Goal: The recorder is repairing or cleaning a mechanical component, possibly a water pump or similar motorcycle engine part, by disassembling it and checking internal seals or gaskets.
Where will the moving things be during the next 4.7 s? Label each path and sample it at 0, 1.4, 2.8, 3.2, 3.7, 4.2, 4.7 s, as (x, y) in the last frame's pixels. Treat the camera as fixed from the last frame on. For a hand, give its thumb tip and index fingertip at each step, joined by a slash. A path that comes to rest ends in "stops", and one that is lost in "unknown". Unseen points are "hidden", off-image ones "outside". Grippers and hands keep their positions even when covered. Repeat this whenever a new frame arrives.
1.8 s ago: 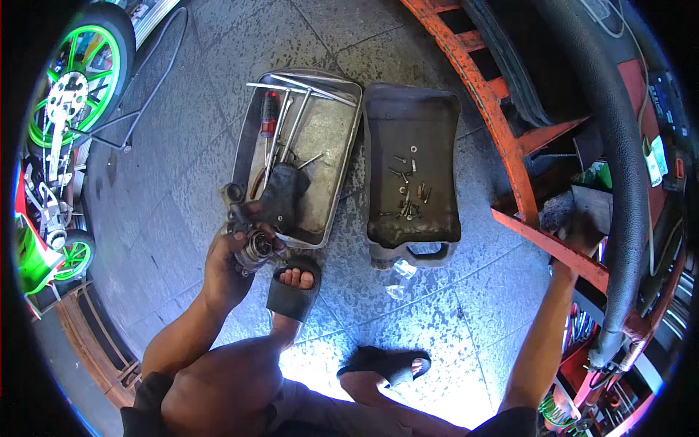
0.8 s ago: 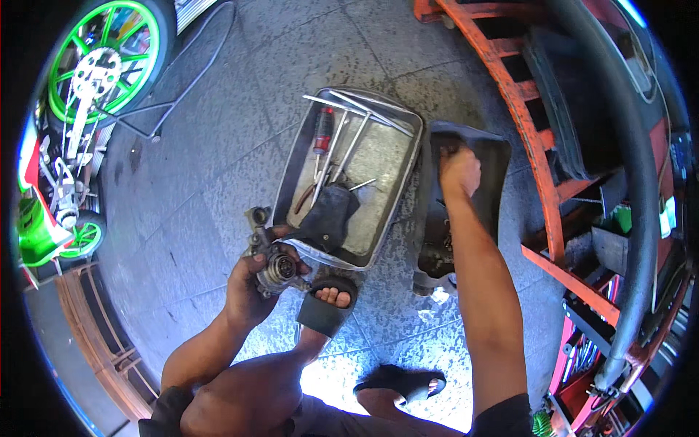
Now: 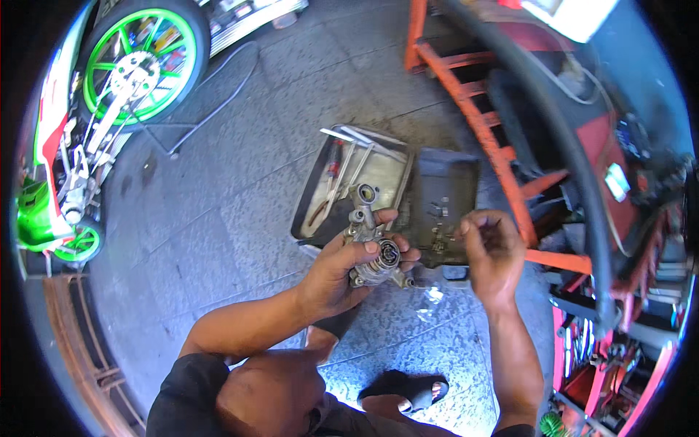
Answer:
silver water pump housing: (378, 249) (504, 324) (554, 337) (543, 300) (551, 248) (533, 285) (530, 373)
left hand: (375, 246)/(397, 213) (501, 326)/(536, 272) (557, 309)/(555, 323) (552, 281)/(553, 280) (557, 226)/(554, 221) (546, 242)/(545, 257) (553, 374)/(555, 354)
right hand: (466, 224)/(470, 223) (494, 360)/(547, 324) (544, 380)/(582, 341) (613, 384)/(625, 371) unknown

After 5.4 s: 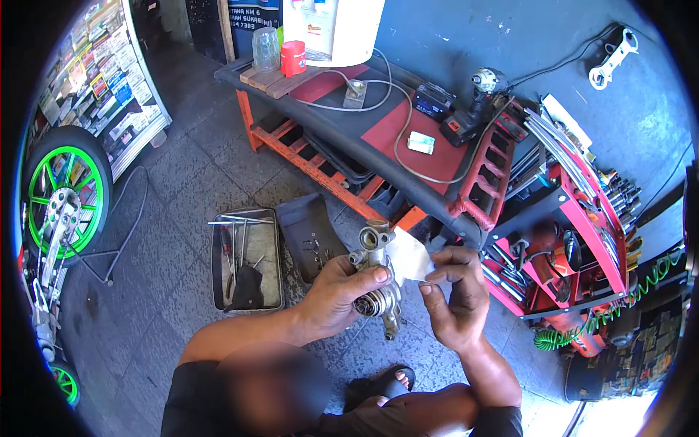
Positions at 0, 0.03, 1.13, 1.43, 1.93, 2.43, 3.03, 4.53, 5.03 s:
silver water pump housing: (377, 286) (378, 287) (365, 289) (366, 293) (362, 294) (356, 296) (289, 260) (263, 266) (241, 250)
white slip of paper: (410, 257) (410, 257) (415, 268) (418, 266) (411, 272) (411, 274) (393, 290) hidden hidden
left hand: (381, 272)/(394, 267) (383, 274)/(395, 268) (374, 284)/(379, 263) (378, 287)/(383, 269) (367, 289)/(373, 261) (361, 289)/(369, 268) (283, 240)/(295, 237) (249, 249)/(263, 247) (221, 238)/(239, 231)
right hand: (420, 284)/(430, 276) (423, 284)/(434, 276) (437, 265)/(449, 260) (444, 257)/(451, 252) (422, 265)/(415, 254) (425, 266)/(413, 255) (392, 290)/(395, 282) (346, 322)/(344, 315) (366, 296)/(375, 302)

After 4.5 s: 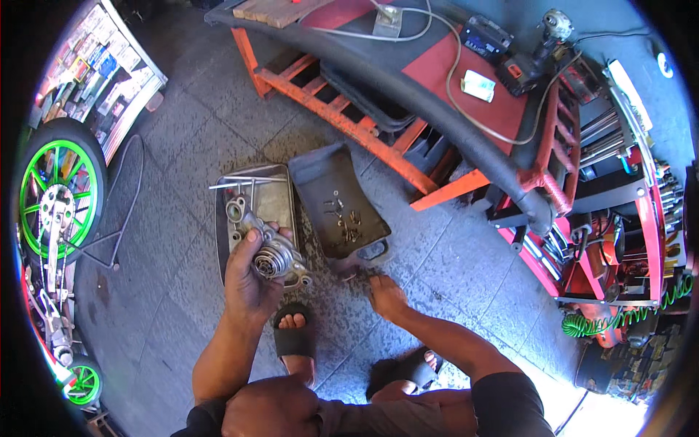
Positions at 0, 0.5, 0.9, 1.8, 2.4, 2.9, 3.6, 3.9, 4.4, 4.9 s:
silver water pump housing: (270, 251) (238, 232) (197, 235) (189, 217) (190, 225) (189, 225) (173, 220) (169, 226) (175, 218) (185, 216)
white slip of paper: hidden hidden hidden (430, 234) (415, 249) hidden hidden hidden hidden hidden
red-handled circlip pliers: (239, 256) (239, 256) (239, 256) (239, 256) (239, 256) (239, 256) (239, 256) (239, 256) (283, 271) (332, 284)
left hand: (250, 230)/(269, 224) (210, 219)/(234, 206) (173, 223)/(192, 209) (159, 219)/(182, 195) (158, 228)/(182, 203) (155, 226)/(177, 200) (152, 223)/(168, 201) (148, 228)/(162, 208) (162, 221)/(174, 202) (171, 214)/(184, 200)
right hand: (373, 292)/(371, 284) (397, 264)/(406, 269) (415, 239)/(419, 235) (425, 231)/(419, 224) (418, 252)/(403, 232) (428, 233)/(428, 257) (334, 303)/(344, 300) (262, 268)/(265, 261) (239, 262)/(242, 260) (243, 245)/(234, 233)

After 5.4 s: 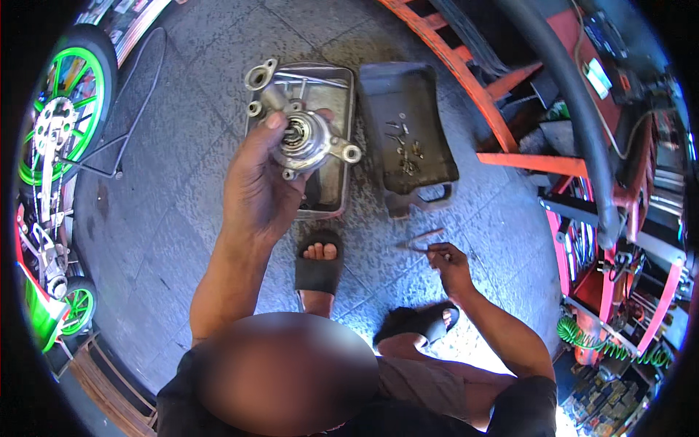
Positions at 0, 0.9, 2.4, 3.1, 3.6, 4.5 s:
silver water pump housing: (299, 133) (567, 281) (482, 241) (466, 238) (558, 219) (443, 218)
red-handled circlip pliers: (421, 244) hidden (509, 321) (476, 338) (545, 324) (447, 223)
left hand: (270, 116)/(299, 103) (579, 307)/(563, 259) (481, 267)/(484, 194) (454, 239)/(479, 191) (570, 206)/(568, 188) (447, 209)/(450, 188)
right hand: (427, 256)/(427, 251) (421, 248)/(425, 239) (504, 347)/(484, 311) (484, 360)/(456, 340) (547, 342)/(521, 330) (443, 219)/(432, 219)

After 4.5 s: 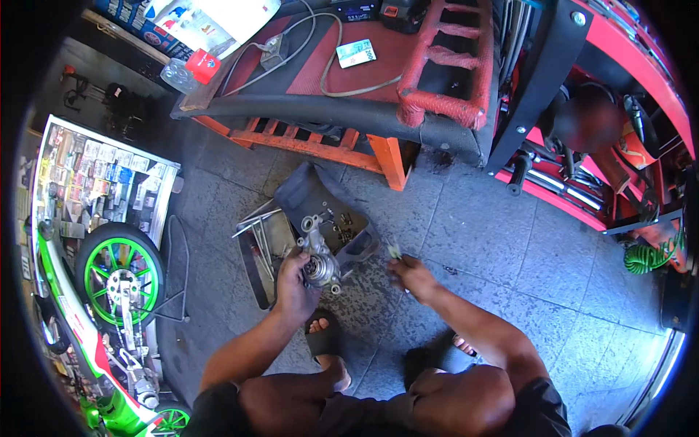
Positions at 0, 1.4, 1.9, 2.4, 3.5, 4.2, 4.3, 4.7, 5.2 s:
silver water pump housing: (318, 262) (415, 97) (411, 86) (415, 90) (419, 108) (405, 92) stops
red-handled circlip pliers: (396, 259) (484, 138) (488, 131) (501, 136) (425, 211) (414, 202) (412, 197) (416, 189) (417, 181)
left hand: (304, 256)/(318, 240) (411, 76)/(411, 78) (401, 89)/(417, 75) (405, 101)/(419, 82) (406, 143)/(421, 105) (395, 123)/(401, 88) (396, 125)/(403, 87) (394, 129)/(404, 89) (393, 134)/(403, 94)
right hand: (390, 258)/(387, 263) (451, 156)/(465, 152) (451, 147)/(473, 163) (482, 148)/(480, 151) (421, 228)/(410, 209) (417, 222)/(407, 200) (415, 214)/(403, 202) (413, 203)/(406, 197) (413, 196)/(406, 191)

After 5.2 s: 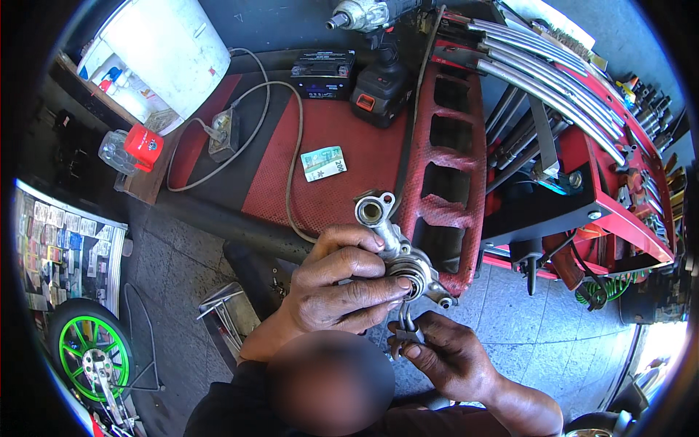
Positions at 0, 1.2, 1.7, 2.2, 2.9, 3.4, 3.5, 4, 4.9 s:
silver water pump housing: (404, 267) (407, 268) (406, 270) (406, 269) (398, 269) (409, 270) (409, 270) (414, 274) (417, 273)
red-handled circlip pliers: (407, 335) (412, 332) (412, 334) (411, 331) (409, 320) (417, 325) (416, 324) (418, 328) (408, 332)
left hand: (388, 303)/(406, 281) (391, 302)/(409, 282) (388, 304)/(405, 283) (390, 291)/(401, 269) (392, 257)/(401, 244) (402, 258)/(399, 247) (401, 259)/(398, 246) (398, 259)/(395, 246) (402, 261)/(392, 250)
right hand: (407, 353)/(397, 342) (415, 346)/(390, 340) (416, 339)/(392, 350) (413, 339)/(395, 345) (421, 319)/(393, 341) (422, 323)/(397, 346) (424, 324)/(398, 348) (418, 331)/(401, 348) (415, 325)/(380, 349)

